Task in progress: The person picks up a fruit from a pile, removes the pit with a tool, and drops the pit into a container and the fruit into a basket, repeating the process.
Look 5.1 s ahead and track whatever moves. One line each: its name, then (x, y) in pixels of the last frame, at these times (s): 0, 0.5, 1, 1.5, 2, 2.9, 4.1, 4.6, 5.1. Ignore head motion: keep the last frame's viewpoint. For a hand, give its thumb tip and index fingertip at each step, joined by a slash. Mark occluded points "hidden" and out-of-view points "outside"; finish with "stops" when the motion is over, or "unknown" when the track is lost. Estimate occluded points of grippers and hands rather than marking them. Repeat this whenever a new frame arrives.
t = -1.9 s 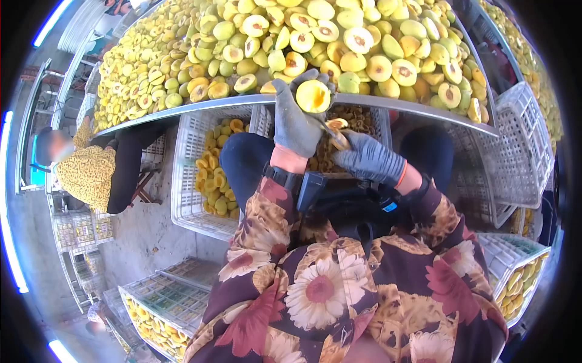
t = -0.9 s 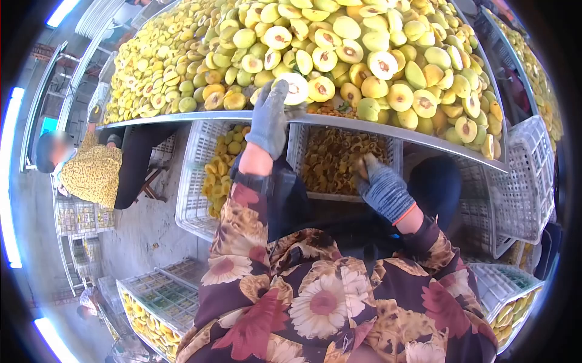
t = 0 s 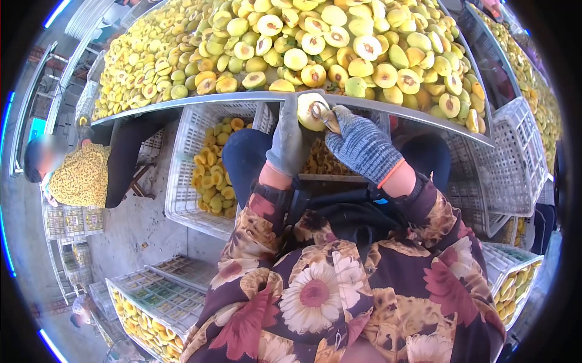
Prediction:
pitting tool with wooden handle: (329, 120) (325, 122) (324, 129) (326, 136) (329, 134) (371, 141) (349, 158) (369, 113) (341, 126)
pale yellow peach half: (312, 111) (311, 113) (312, 113) (322, 118) (329, 115) (268, 97) hidden hidden hidden
orange-yellow peach half: (313, 75) (313, 75) (313, 75) (313, 75) (313, 75) (313, 75) (313, 75) (340, 84) (326, 115)
left hand: (320, 113)/(315, 94) (305, 102)/(307, 94) (285, 88)/(321, 96) (312, 84)/(334, 106) (317, 82)/(341, 105) (247, 77)/(266, 73) (305, 80)/(290, 68) (343, 87)/(328, 75) (314, 96)/(330, 96)
right hand: (330, 136)/(334, 117) (325, 141)/(328, 118) (320, 145)/(321, 139) (329, 159)/(326, 159) (344, 150)/(331, 156) (366, 153)/(371, 144) (351, 171)/(355, 157) (366, 123)/(374, 106) (339, 142)/(347, 123)

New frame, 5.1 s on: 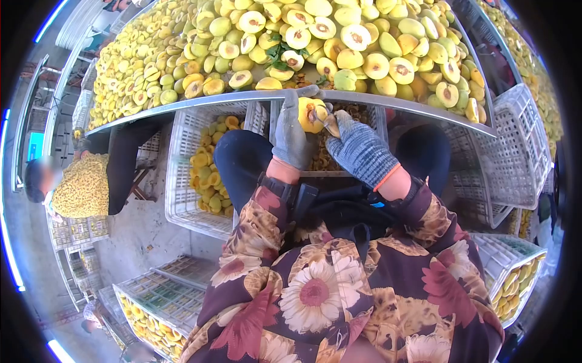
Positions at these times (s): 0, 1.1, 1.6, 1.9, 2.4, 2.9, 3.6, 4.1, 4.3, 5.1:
pitting tool with wooden handle: (329, 123) (326, 129) (327, 130) (328, 128) (337, 135) (357, 149) (328, 131) (316, 124) (313, 129) (318, 134)
orange-yellow peach half: (311, 114) (313, 112) (316, 112) (318, 110) (320, 97) hidden hidden hidden hidden hidden
yellow peach half: (268, 84) (268, 84) (268, 84) (268, 84) (268, 84) (268, 84) (276, 90) (294, 121) (298, 123) (305, 126)
left hand: (296, 95)/(315, 93) (286, 87)/(321, 101) (294, 82)/(322, 101) (292, 82)/(326, 98) (291, 73)/(326, 77) (231, 103)/(209, 100) (248, 77)/(280, 82) (309, 117)/(304, 100) (290, 111)/(301, 106) (310, 121)/(313, 110)
right hand: (328, 141)/(336, 119) (324, 149)/(326, 146) (323, 143)/(326, 139) (330, 149)/(327, 151) (342, 155)/(337, 150) (359, 158)/(362, 146) (322, 143)/(329, 120) (314, 142)/(322, 117) (314, 149)/(320, 125) (314, 149)/(317, 131)

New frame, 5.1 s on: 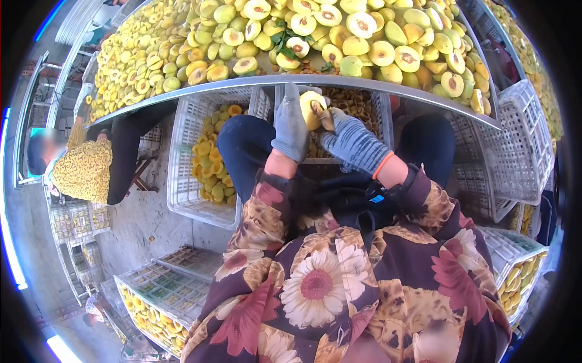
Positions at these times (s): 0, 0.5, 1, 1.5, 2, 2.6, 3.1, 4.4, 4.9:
pitting tool with wooden handle: (325, 118) (340, 108) (326, 115) (325, 113) (323, 114) (331, 120) (325, 117) (332, 110) (353, 106)
yellow peach half: (312, 109) (304, 97) (311, 109) (311, 98) (311, 105) (317, 110) (314, 106) (317, 101) (318, 101)
left hand: (317, 104)/(319, 93) (303, 92)/(319, 83) (328, 119)/(307, 86) (289, 85)/(309, 74) (319, 106)/(306, 85) (297, 81)/(324, 99) (280, 77)/(326, 89) (304, 85)/(323, 82) (298, 85)/(321, 87)
right hand: (320, 132)/(323, 115) (336, 123)/(340, 100) (330, 131)/(335, 107) (321, 133)/(323, 111) (323, 133)/(330, 108) (327, 137)/(333, 117) (323, 134)/(328, 110) (331, 131)/(337, 100) (338, 117)/(349, 85)

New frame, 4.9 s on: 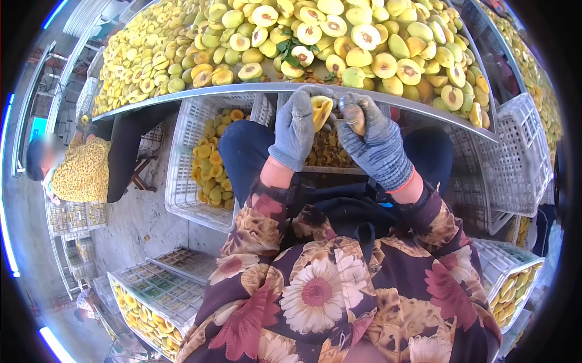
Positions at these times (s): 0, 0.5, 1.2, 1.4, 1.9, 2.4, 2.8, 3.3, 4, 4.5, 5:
pitting tool with wooden handle: (354, 117) (335, 131) (363, 100) (366, 103) (372, 118) (364, 129) (366, 125) (339, 98) (296, 80) (295, 67) (334, 55)
yellow peach half: (320, 111) hidden hidden hidden (347, 143) (326, 171) (335, 139) (306, 106) (283, 91) (271, 84) (310, 40)
left hand: (301, 94)/(324, 97) (302, 101)/(341, 114) (341, 102)/(352, 105) (339, 108)/(351, 109) (336, 117)/(350, 120) (331, 146)/(342, 139) (327, 126)/(345, 121) (305, 104)/(315, 91) (223, 123)/(217, 106) (219, 75)/(256, 67) (299, 23)/(317, 27)
right hand: (338, 127)/(351, 96) (325, 140)/(328, 118) (347, 103)/(354, 88) (346, 111)/(344, 96) (346, 129)/(353, 108) (339, 146)/(340, 130) (343, 143)/(348, 118) (322, 116)/(323, 99) (296, 86)/(299, 91) (283, 81)/(284, 87) (328, 65)/(337, 47)

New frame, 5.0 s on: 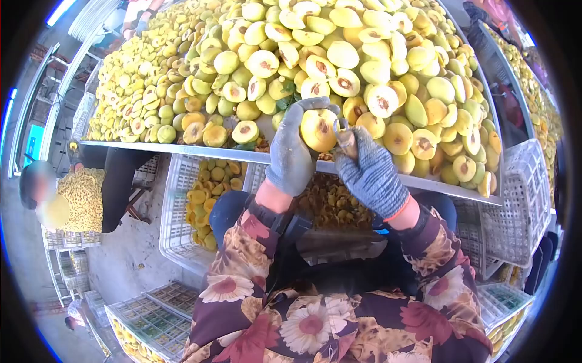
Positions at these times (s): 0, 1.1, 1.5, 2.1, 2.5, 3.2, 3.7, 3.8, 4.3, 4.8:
pitting tool with wooden handle: (346, 142) (333, 156) (328, 158) (327, 169) (328, 173) (350, 229) (347, 225) (341, 220) (355, 238) (369, 192)
yellow peach half: (319, 129) (327, 142) (321, 145) (323, 153) (324, 156) (297, 211) hidden hidden hidden hidden
yellow peach half: hidden hidden hidden hidden hidden hidden hidden hidden (261, 88) (338, 185)
left hand: (308, 108)/(329, 104) (321, 125)/(333, 125) (299, 119)/(326, 128) (310, 114)/(337, 144) (308, 119)/(338, 146) (262, 195)/(297, 194) (164, 224)/(156, 222) (174, 185)/(169, 177) (264, 90)/(246, 70) (326, 178)/(341, 165)
right hand: (337, 156)/(350, 128) (326, 176)/(332, 157) (325, 178)/(322, 147) (322, 198)/(322, 188) (326, 193)/(331, 180) (352, 240)/(359, 223) (345, 241)/(349, 222) (338, 236)/(344, 218) (351, 245)/(361, 234) (353, 211)/(365, 194)

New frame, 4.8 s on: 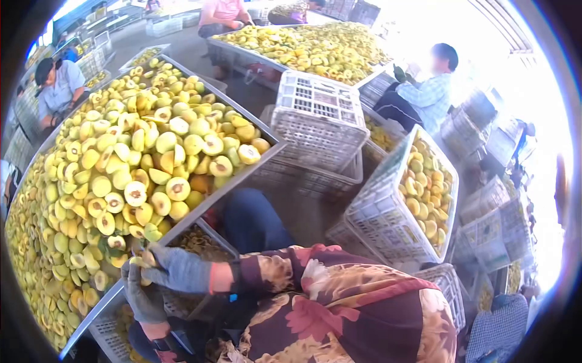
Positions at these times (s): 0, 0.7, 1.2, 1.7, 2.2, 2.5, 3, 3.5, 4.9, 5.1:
pitting tool with wooden handle: (149, 256) (165, 285) (166, 291) (164, 298) (162, 301) (159, 303) (159, 297) (156, 302) (156, 268) (156, 280)
yellow peach half: (139, 267) (145, 300) (148, 303) (148, 300) (142, 302) (145, 297) (148, 285) (136, 289) hidden hidden
yellow peach half: hidden hidden hidden hidden hidden hidden hidden hidden (125, 273) (133, 285)
left hand: (128, 269)/(132, 256) (141, 293)/(136, 281) (133, 297)/(141, 282) (121, 294)/(142, 283) (116, 299)/(141, 288) (114, 289)/(146, 284) (119, 277)/(142, 273) (106, 288)/(126, 275) (122, 273)/(120, 267) (122, 287)/(126, 272)
right hand: (150, 273)/(151, 258) (169, 294)/(162, 280) (174, 300)/(168, 286) (169, 310)/(169, 302) (168, 313)/(174, 309) (169, 314)/(174, 316) (170, 299)/(170, 307) (166, 306)/(166, 314) (161, 278)/(156, 264) (162, 288)/(156, 273)

